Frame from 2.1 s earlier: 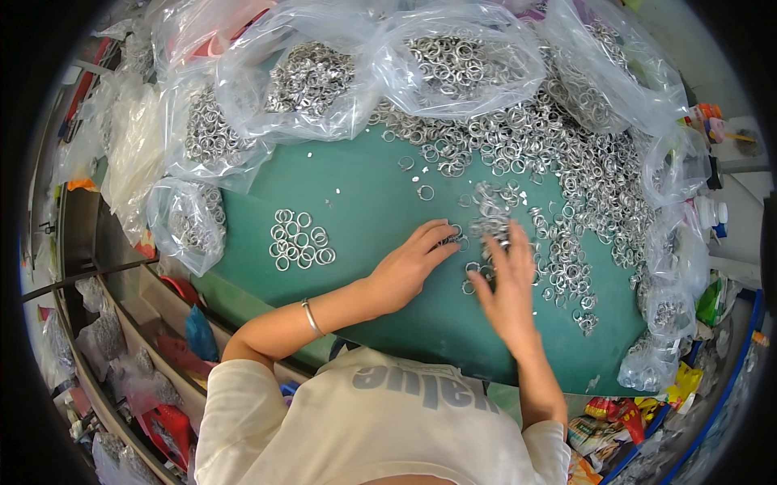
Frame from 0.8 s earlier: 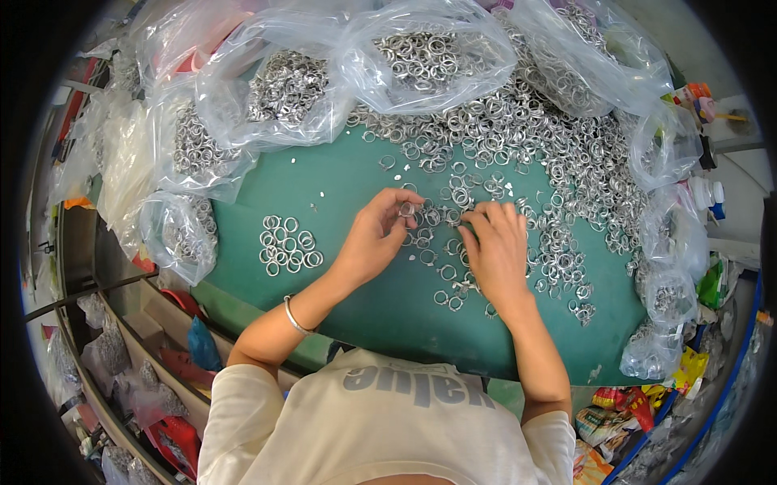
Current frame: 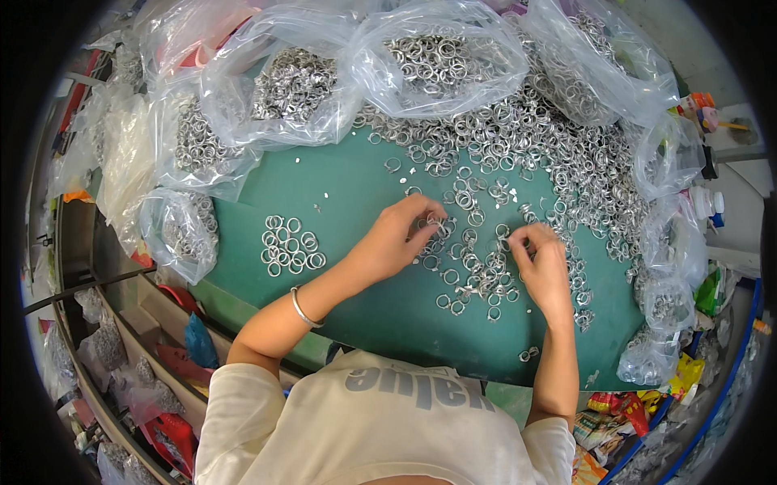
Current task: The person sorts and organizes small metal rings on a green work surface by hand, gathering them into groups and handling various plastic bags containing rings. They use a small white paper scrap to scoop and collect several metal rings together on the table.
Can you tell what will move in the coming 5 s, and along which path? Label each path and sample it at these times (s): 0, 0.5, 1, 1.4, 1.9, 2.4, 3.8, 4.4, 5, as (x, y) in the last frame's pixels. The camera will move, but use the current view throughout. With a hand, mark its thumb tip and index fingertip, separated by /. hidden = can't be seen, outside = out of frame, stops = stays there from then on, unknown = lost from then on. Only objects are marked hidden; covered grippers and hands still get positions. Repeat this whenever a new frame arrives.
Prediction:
batch of mixed silver rings: (474, 258) (458, 254) (465, 259) (476, 256) (476, 256) (476, 256) (476, 256) (483, 262) (483, 266)
left hand: (433, 228)/(441, 214) (411, 215)/(434, 197) (436, 214)/(449, 197) (445, 273)/(457, 267) (363, 253)/(366, 234) (475, 192)/(495, 163) (478, 178)/(482, 168) (448, 220)/(462, 207) (464, 225)/(464, 214)
right hand: (512, 241)/(515, 239) (470, 257)/(470, 236) (472, 216)/(469, 205) (439, 290)/(445, 275) (527, 232)/(533, 230) (528, 204)/(536, 190) (509, 228)/(514, 216) (507, 235)/(511, 227) (531, 236)/(529, 227)

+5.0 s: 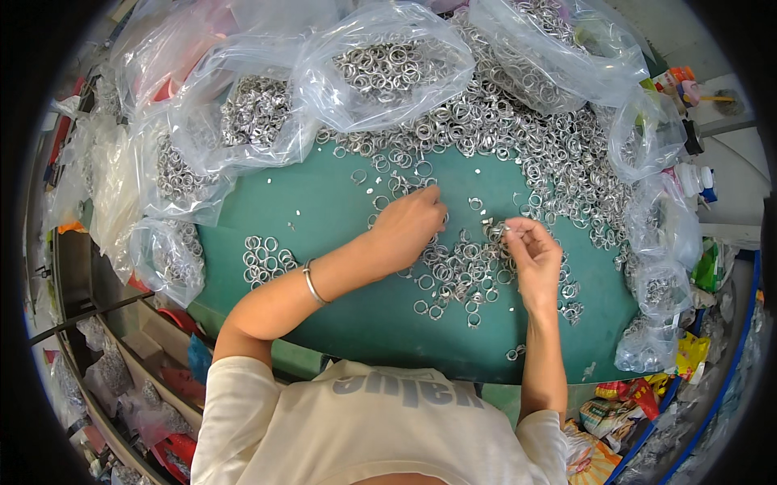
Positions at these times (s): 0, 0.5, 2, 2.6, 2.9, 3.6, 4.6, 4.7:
left hand: (438, 228)/(437, 218) (432, 218)/(435, 213) (459, 238)/(466, 228) (450, 261)/(453, 248) (424, 216)/(429, 210) (423, 228)/(427, 213) (411, 205)/(418, 197) (403, 219)/(415, 214)
right hand: (507, 232)/(505, 224) (506, 247)/(505, 239) (499, 254)/(502, 249) (486, 273)/(485, 272) (496, 260)/(489, 260) outside (490, 243)/(491, 235) (482, 259)/(485, 247)

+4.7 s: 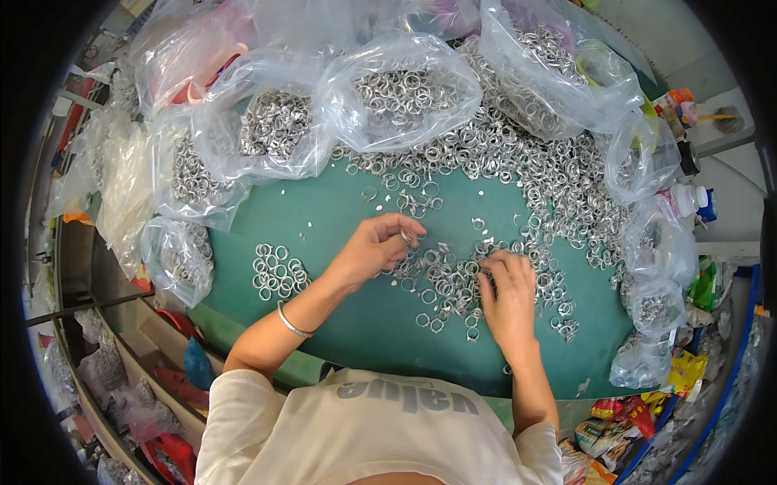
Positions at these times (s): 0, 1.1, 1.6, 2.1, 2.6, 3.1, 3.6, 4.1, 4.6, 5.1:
batch of mixed silver rings: (449, 281) (449, 281) (465, 306) (491, 295) (487, 296) (477, 288) (478, 287) (462, 259) (450, 261) (465, 275)
left hand: (410, 237)/(422, 232) (295, 265)/(296, 253) (429, 288)/(443, 254) (468, 286)/(483, 262) (474, 264)/(486, 249) (486, 246)/(501, 229) (497, 254)/(511, 237) (491, 299)/(511, 284) (492, 315)/(524, 300) (439, 284)/(470, 261)
right hand: (483, 277)/(486, 265) (445, 290)/(448, 269) (476, 283)/(501, 253) (506, 269)/(513, 247) (517, 254)/(522, 247) (515, 249)/(524, 237) (556, 281)/(550, 267) (541, 245)/(547, 246) (583, 271)/(578, 260) (535, 286)/(545, 283)

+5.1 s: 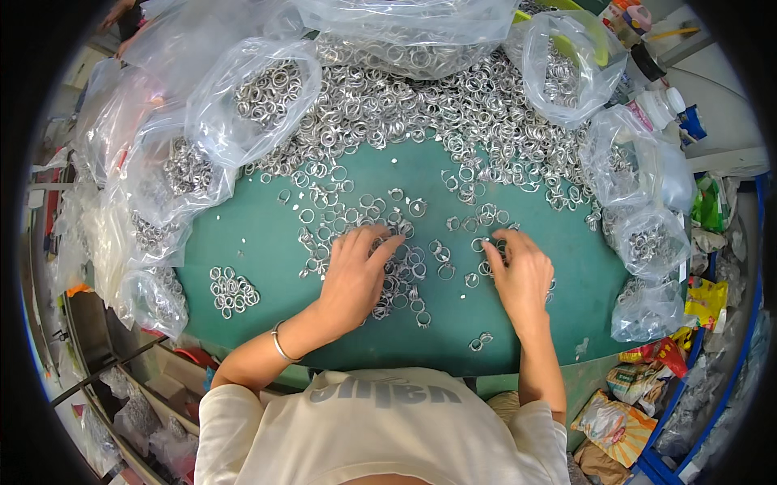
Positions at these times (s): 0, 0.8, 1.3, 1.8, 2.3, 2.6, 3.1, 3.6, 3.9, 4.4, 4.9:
batch of mixed silver rings: (384, 255) (374, 246) (359, 241) (351, 246) (355, 249) (355, 245) (380, 245) (391, 239) (383, 250) (380, 243) (375, 257)
left hand: (375, 268)/(398, 237) (384, 307)/(397, 286) (375, 314)/(389, 296) (350, 304)/(362, 292) (370, 328)/(381, 317) (367, 321)/(372, 302) (382, 292)/(382, 268) (366, 292)/(359, 257) (352, 280)/(350, 253) (345, 248)/(337, 217) (361, 287)/(384, 279)
right hand: (491, 246)/(502, 240) (429, 288)/(423, 270) (401, 248)/(393, 237) (397, 238)/(394, 231) (456, 298)/(455, 286) (476, 290)/(479, 281) (468, 308)/(474, 290) (467, 282)/(482, 262) (482, 271)/(489, 253) (448, 258)/(454, 279) (393, 300)/(389, 280)

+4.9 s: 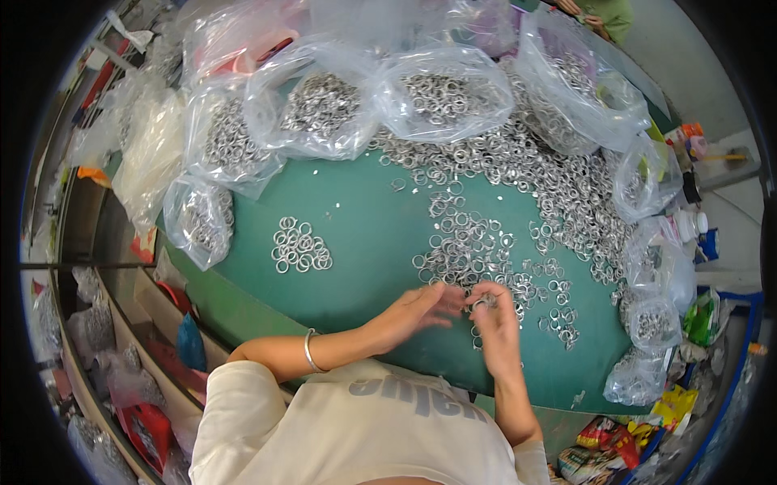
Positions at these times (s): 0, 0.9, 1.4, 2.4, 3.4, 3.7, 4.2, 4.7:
bunch of large plain silver rings: (299, 246) (306, 243) (310, 259) (300, 267) (322, 273) (313, 274) (322, 293) (324, 311)
left hand: (445, 289)/(461, 289) (291, 236)/(290, 218) (297, 260)/(294, 233) (300, 285)/(277, 253) (320, 268)/(314, 247) (301, 256)/(297, 233) (298, 320)/(301, 314) (334, 303)/(367, 332)
right hand: (473, 307)/(472, 290) (399, 322)/(396, 305) (325, 264)/(328, 226) (309, 272)/(306, 230) (325, 252)/(320, 236) (314, 261)/(312, 229) (326, 304)/(317, 271) (327, 329)/(310, 305)

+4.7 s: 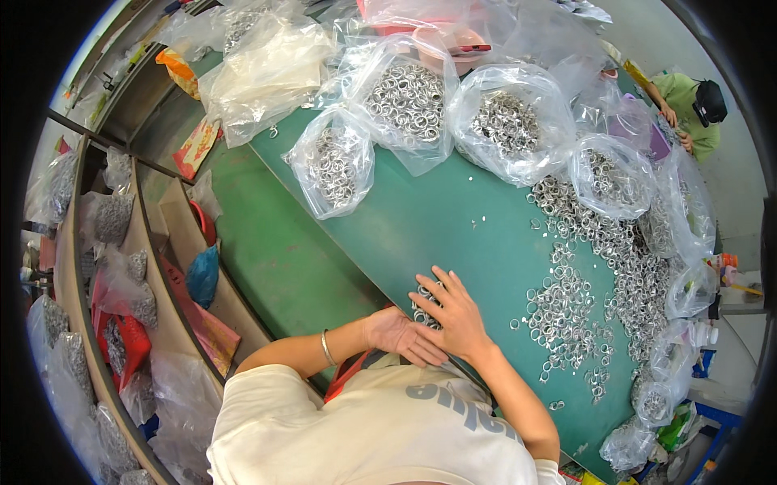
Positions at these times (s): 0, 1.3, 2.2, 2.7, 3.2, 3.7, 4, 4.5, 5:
bunch of large plain silver rings: (427, 308) (398, 345) (420, 106) hidden hidden hidden hidden hidden hidden
batch of mixed silver rings: (563, 315) (563, 315) (563, 315) (558, 308) (554, 299) (548, 287) stops
left hand: (422, 301)/(446, 339) (402, 321)/(418, 330) (432, 117)/(424, 88) (531, 372)/(553, 364) (533, 335)/(551, 329) (552, 324)/(566, 315) (551, 339)/(572, 333) (558, 321)/(574, 313) (564, 349)/(579, 342)
right hand: (418, 325)/(414, 297) (434, 328)/(430, 322) (586, 374)/(586, 365) (549, 419)/(564, 409) (545, 401)/(558, 397) (585, 384)/(596, 380) (585, 371)/(602, 362) (591, 353)/(599, 341) (588, 327)/(597, 321)

